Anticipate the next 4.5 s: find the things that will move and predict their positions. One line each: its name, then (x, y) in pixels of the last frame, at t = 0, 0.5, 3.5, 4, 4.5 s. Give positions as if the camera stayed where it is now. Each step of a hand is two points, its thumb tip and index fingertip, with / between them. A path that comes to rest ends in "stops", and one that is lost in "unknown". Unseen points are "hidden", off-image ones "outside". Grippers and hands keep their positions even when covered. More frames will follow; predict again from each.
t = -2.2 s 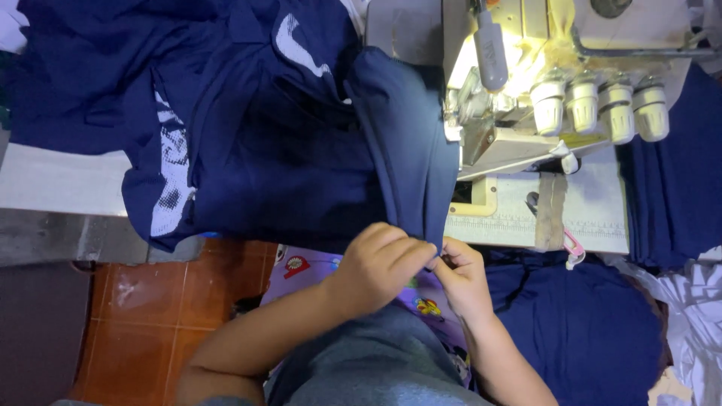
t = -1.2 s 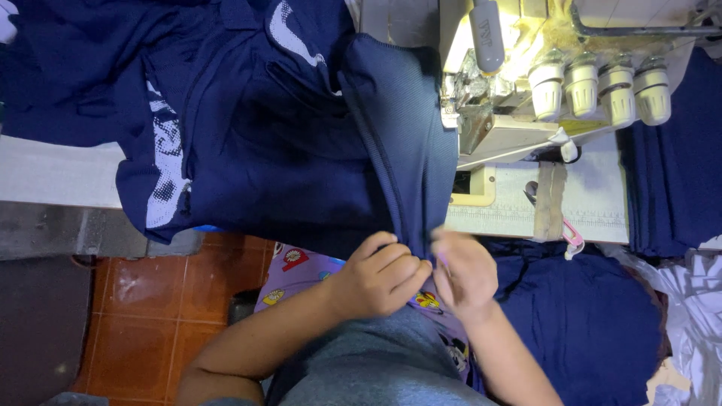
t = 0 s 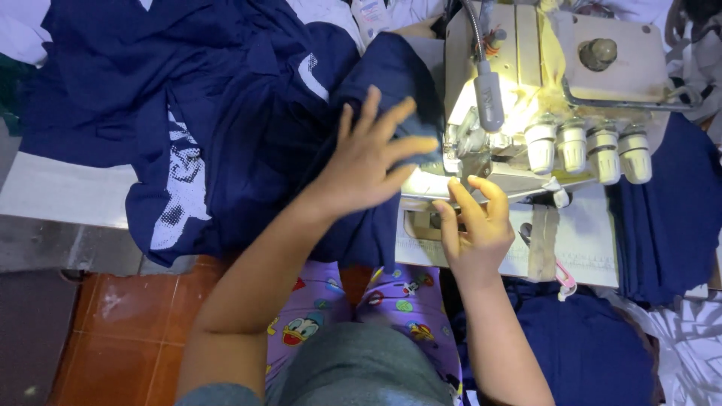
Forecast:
navy T-shirt with white print: (338, 169) (342, 236) outside stops
left hand: (408, 171)/(429, 148) (404, 276)/(413, 251) unknown
right hand: (441, 199)/(454, 184) (439, 224)/(441, 220) (650, 387)/(642, 361) unknown

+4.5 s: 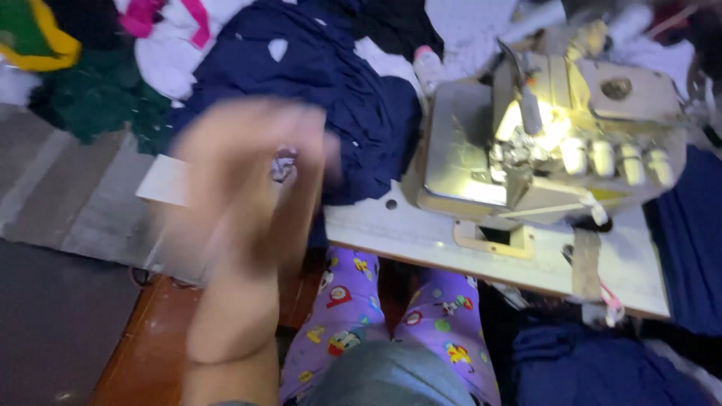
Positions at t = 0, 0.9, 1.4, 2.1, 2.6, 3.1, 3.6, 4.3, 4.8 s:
navy T-shirt with white print: (344, 158) (306, 160) (316, 144) (510, 291) (413, 255) (441, 228) (443, 230) (432, 223) (432, 223)
navy fabric sleeve piece: (694, 231) (694, 231) (694, 231) (694, 231) (694, 231) (694, 231) (694, 231) outside (637, 271)
left hand: (308, 63)/(323, 25) (305, 87)/(307, 82) (300, 116)/(296, 97) (415, 234)/(410, 228) (351, 158)/(348, 158) (473, 132)/(469, 131) (469, 126)/(466, 129) (403, 207)/(404, 198) (562, 281)/(572, 289)

